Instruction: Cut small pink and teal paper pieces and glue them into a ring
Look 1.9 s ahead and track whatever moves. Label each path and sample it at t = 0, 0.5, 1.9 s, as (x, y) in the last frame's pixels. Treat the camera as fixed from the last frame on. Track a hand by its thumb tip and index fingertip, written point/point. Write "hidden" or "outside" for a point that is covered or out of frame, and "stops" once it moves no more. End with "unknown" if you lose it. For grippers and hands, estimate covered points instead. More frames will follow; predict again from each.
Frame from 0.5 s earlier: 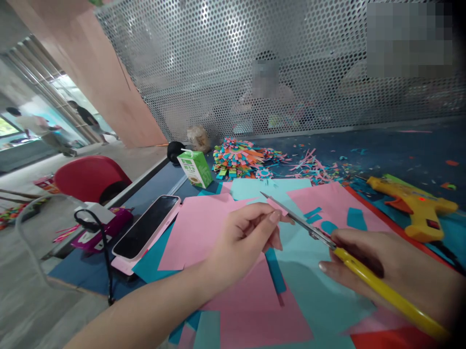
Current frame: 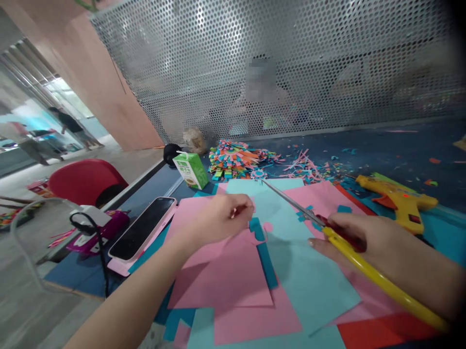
yellow and red handled scissors: (331, 235) (328, 230) (331, 219)
left hand: (253, 209)/(251, 224) (265, 250)/(245, 243) (254, 213)/(259, 198)
right hand: (308, 240)/(319, 244) (308, 234)/(325, 242) (321, 221)/(342, 235)

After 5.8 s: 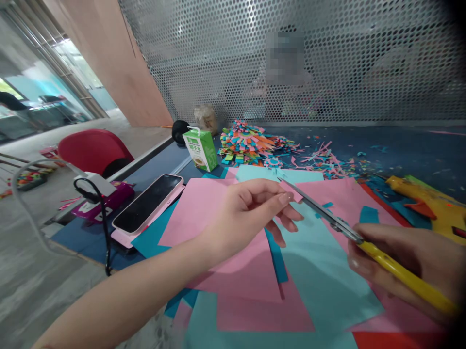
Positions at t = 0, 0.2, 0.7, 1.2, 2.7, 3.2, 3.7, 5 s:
yellow and red handled scissors: (366, 246) (365, 246) (361, 245) (356, 238) hidden hidden (387, 202) (350, 221)
small pink paper scrap: (295, 196) (295, 195) (299, 199) (260, 185) hidden hidden hidden hidden
left hand: (295, 195)/(299, 206) (296, 192)/(298, 205) (302, 196)/(301, 207) (256, 187)/(255, 191) (293, 197)/(298, 193) (295, 195)/(291, 204) (307, 151)/(309, 157) (256, 202)/(261, 183)
right hand: (338, 256)/(348, 262) (332, 258)/(352, 266) (330, 254)/(346, 258) (328, 242)/(354, 254) unknown

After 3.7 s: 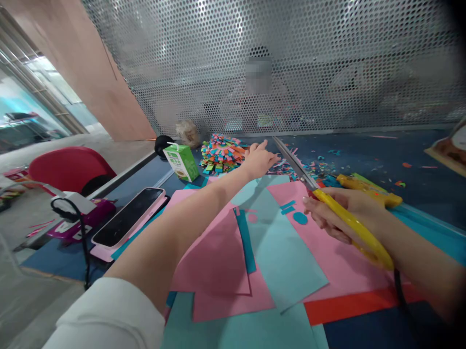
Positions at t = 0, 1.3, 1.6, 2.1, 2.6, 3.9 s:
yellow and red handled scissors: (322, 196) (303, 215) (305, 212) (303, 211) (313, 200) (306, 218)
small round pink paper piece: (252, 217) (252, 217) (252, 217) (252, 217) (252, 217) (254, 205)
left hand: (275, 159)/(278, 163) (232, 207)/(237, 189) (231, 203)/(239, 193) (238, 200)/(235, 189) (262, 178)/(259, 173) (260, 208)/(255, 201)
right hand: (304, 187)/(312, 209) (282, 217)/(302, 226) (282, 218)/(303, 224) (284, 218)/(305, 226) (293, 206)/(305, 213) (284, 225)/(299, 232)

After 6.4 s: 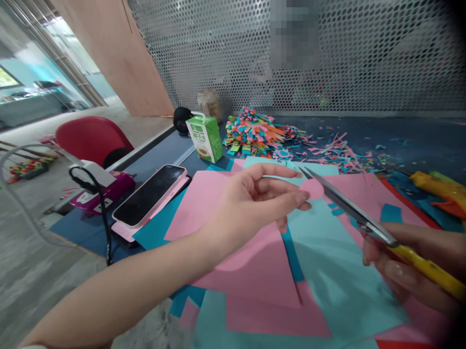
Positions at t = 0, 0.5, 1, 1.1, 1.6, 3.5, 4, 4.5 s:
small round pink paper piece: (312, 189) (310, 183) (313, 188) (312, 188) (308, 186) (313, 191) (306, 186) (321, 196)
left hand: (312, 193)/(301, 181) (307, 185)/(294, 173) (312, 190)/(296, 175) (311, 189)/(296, 174) (303, 183)/(291, 170) (316, 190)/(307, 179) (311, 187)/(303, 189) (322, 197)/(302, 194)
right hand: (364, 262)/(368, 267) (360, 251)/(369, 266) (363, 257)/(373, 269) (362, 259)/(374, 271) (367, 257)/(373, 268) (370, 250)/(356, 248) (368, 256)/(358, 254) (367, 261)/(357, 251)

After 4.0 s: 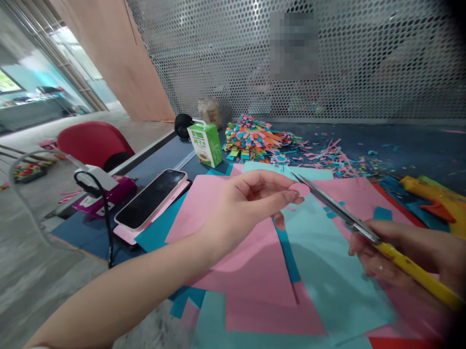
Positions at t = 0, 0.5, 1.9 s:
small round pink paper piece: (299, 190) (313, 198) (315, 199)
left hand: (304, 190)/(297, 192) (315, 200)/(296, 197) (324, 208)/(298, 201)

